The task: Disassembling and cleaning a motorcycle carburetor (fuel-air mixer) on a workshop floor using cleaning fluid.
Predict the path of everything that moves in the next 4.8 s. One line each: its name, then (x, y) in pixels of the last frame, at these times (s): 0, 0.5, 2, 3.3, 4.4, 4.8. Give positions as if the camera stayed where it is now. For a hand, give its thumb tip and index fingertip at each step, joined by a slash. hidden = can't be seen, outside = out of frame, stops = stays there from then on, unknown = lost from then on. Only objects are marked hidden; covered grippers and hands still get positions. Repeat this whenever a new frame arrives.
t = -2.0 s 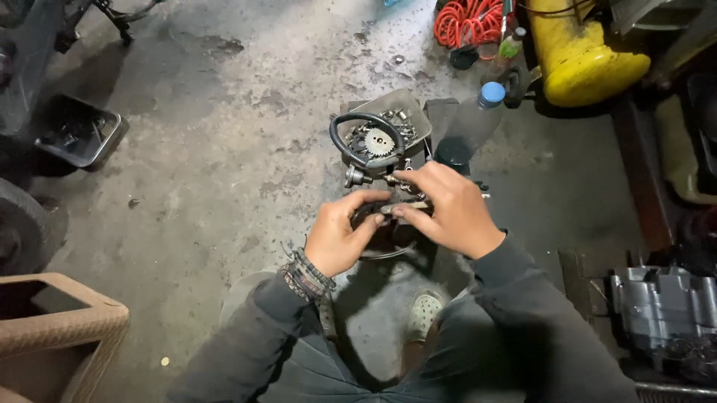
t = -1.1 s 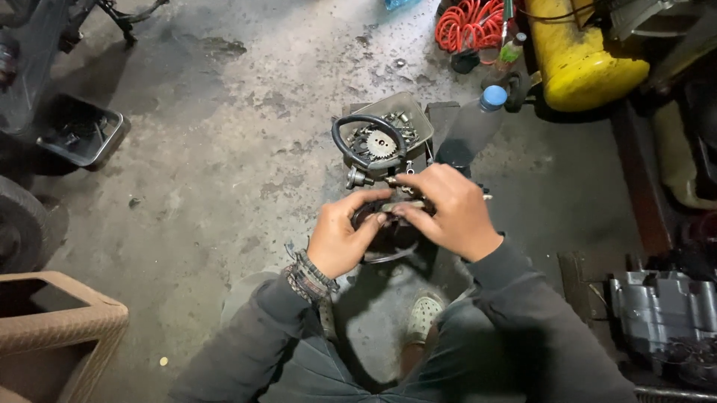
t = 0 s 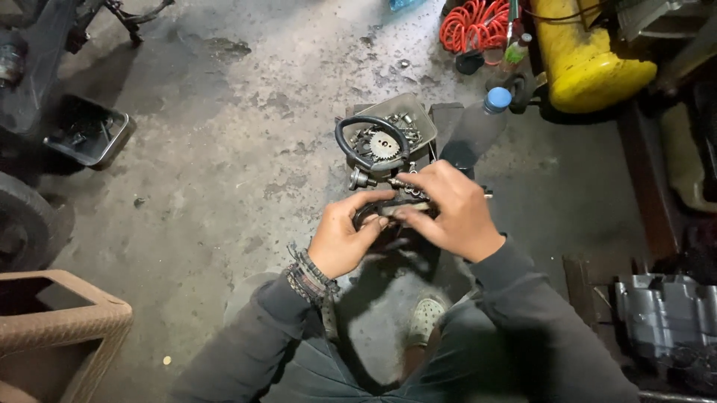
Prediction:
cleaning toothbrush: (414, 207) (403, 216) (419, 209) (420, 209) (442, 207) (426, 207)
right hand: (396, 210)/(400, 177) (383, 219)/(385, 190) (402, 210)/(404, 183) (401, 210)/(398, 185) (416, 200)/(420, 176) (402, 207)/(405, 179)

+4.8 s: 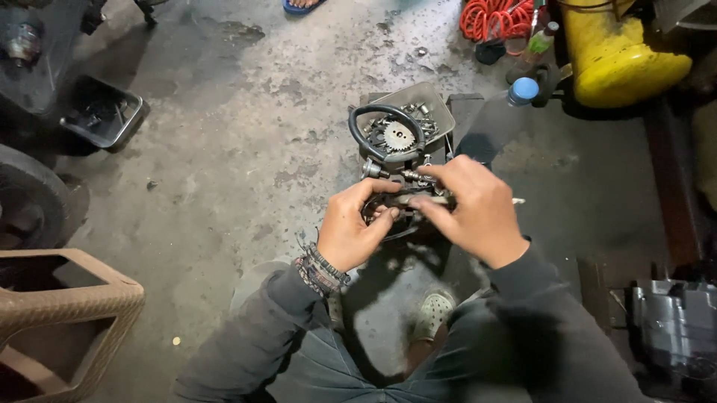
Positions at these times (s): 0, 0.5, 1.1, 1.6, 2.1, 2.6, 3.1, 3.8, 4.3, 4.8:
cleaning toothbrush: (439, 200) (449, 197) (453, 199) (437, 206) (424, 203) (427, 208) (434, 200) (445, 190) (426, 199) (451, 197)
thin black rubber gasket: (401, 213) (397, 213) (399, 201) (402, 212) (397, 228) (396, 216) (398, 205) (398, 205) (392, 207) (398, 213)
left hand: (394, 207)/(397, 185) (388, 204)/(392, 182) (387, 195)/(390, 178) (391, 207)/(400, 193) (385, 207)/(398, 204) (384, 200)/(397, 190) (384, 191)/(393, 181) (379, 188)/(384, 177) stops
right hand: (415, 199)/(419, 170) (425, 193)/(432, 168) (428, 191)/(435, 166) (414, 205)/(414, 180) (405, 217)/(407, 190) (408, 208)/(412, 171) (414, 196)/(421, 161) (423, 186)/(430, 161) (403, 200)/(401, 175) (426, 193)/(430, 160)

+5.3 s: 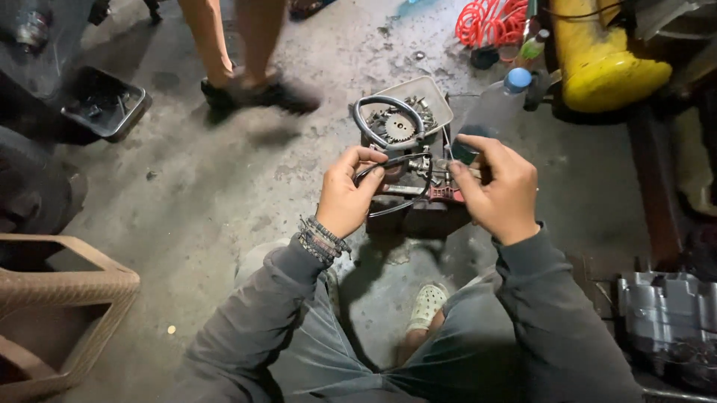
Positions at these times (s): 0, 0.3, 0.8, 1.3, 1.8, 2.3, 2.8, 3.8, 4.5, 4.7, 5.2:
cleaning toothbrush: (474, 174) (456, 176) (452, 179) (464, 176) (440, 191) (453, 181) (454, 179) (465, 174) (456, 176) (455, 178) (446, 185)
thin black rubber gasket: (398, 185) (405, 195) (411, 179) (413, 187) (413, 198) (416, 194) (418, 194) (408, 184) (412, 194) stops
left hand: (380, 168)/(386, 156) (387, 177)/(389, 169) (394, 179)/(398, 173) (389, 182)/(396, 168) (402, 198)/(421, 159) (403, 190)/(416, 145) (403, 189)/(410, 144) (393, 177)/(395, 132) (396, 189)/(405, 146) (398, 188)/(405, 142) (403, 195)/(414, 150)
right hand: (455, 165)/(460, 139) (435, 173)/(439, 138) (431, 179)/(436, 150) (444, 175)/(449, 144) (418, 194)/(419, 161) (430, 181)/(433, 154) (431, 176)/(432, 151) (440, 167)/(446, 142) (429, 171)/(433, 146) (428, 174)/(432, 148) (422, 184)/(425, 156)

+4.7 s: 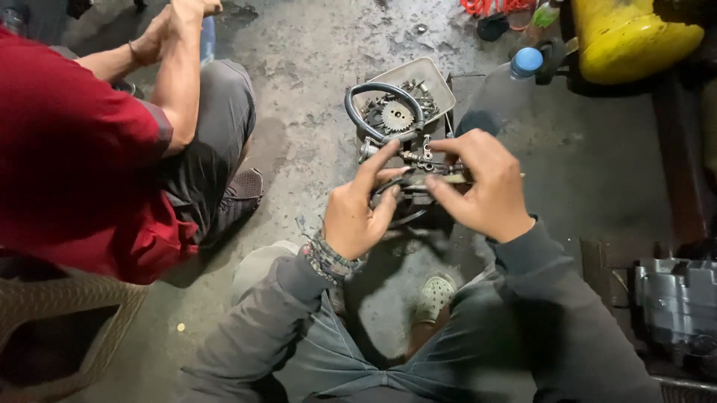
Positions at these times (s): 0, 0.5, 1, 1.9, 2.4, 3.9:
cleaning toothbrush: (454, 179) (444, 187) (458, 178) (442, 190) (455, 189) (462, 170)
left hand: (391, 192)/(396, 143) (397, 199)/(406, 152) (394, 185)/(397, 140) (394, 199)/(402, 157) (385, 197)/(390, 158) (382, 190)/(393, 166)
right hand: (425, 176)/(428, 146) (417, 186)/(420, 156) (431, 173)/(436, 145) (416, 188)/(415, 159) (431, 185)/(437, 156) (454, 164)/(455, 151)

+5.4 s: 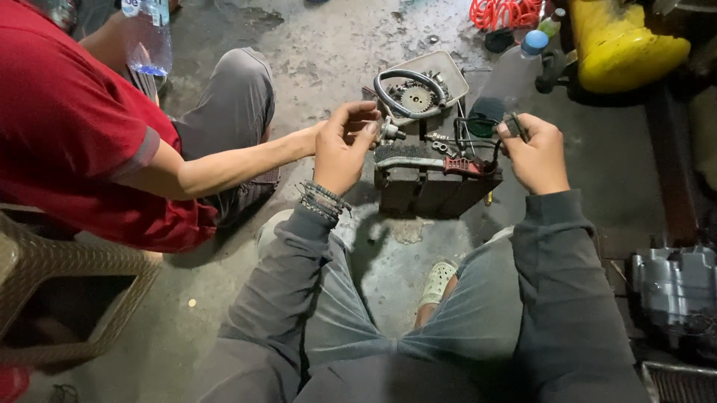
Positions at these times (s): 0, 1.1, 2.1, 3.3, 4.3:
cleaning toothbrush: (520, 128) (489, 150) (484, 140) (481, 144) (477, 150)
thin black rubber gasket: (479, 143) (451, 141) stops
left hand: (375, 122)/(374, 104) (374, 142)/(373, 139) (416, 138)/(424, 142) (436, 153)/(434, 158) (432, 158)/(425, 158)
right hand: (503, 128)/(503, 137) (480, 162)/(478, 152) (452, 141)/(451, 123) (450, 148)/(450, 139) (448, 158)/(446, 144)

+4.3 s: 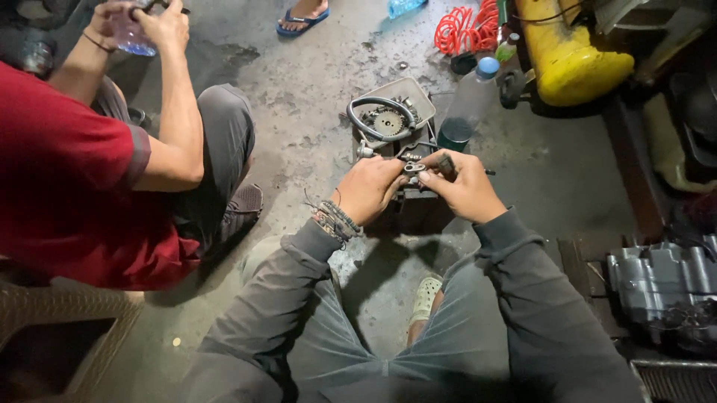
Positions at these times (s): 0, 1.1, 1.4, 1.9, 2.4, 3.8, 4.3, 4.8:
cleaning toothbrush: (447, 167) (467, 155) (431, 155) (435, 146) (442, 150) stops
small metal flanged part: (413, 171) (381, 150) (371, 144) (369, 135) (372, 135) (409, 118) hidden hidden
blue-capped bottle of green fluid: (469, 104) (469, 104) (469, 104) (469, 104) (469, 104) (538, 138) (519, 140) (527, 125)
left hand: (406, 177)/(399, 177) (373, 157)/(391, 150) (365, 141)/(379, 150) (356, 138)/(360, 134) (349, 130)/(366, 128) (410, 110)/(413, 116) (364, 110)/(351, 137) (363, 114)/(363, 112)
right hand: (420, 176)/(417, 164) (470, 170)/(469, 151) (440, 163)/(434, 149) (453, 152)/(454, 138) (498, 126)/(507, 133) (518, 156)/(541, 134) (502, 155)/(519, 132) (510, 138)/(526, 122)

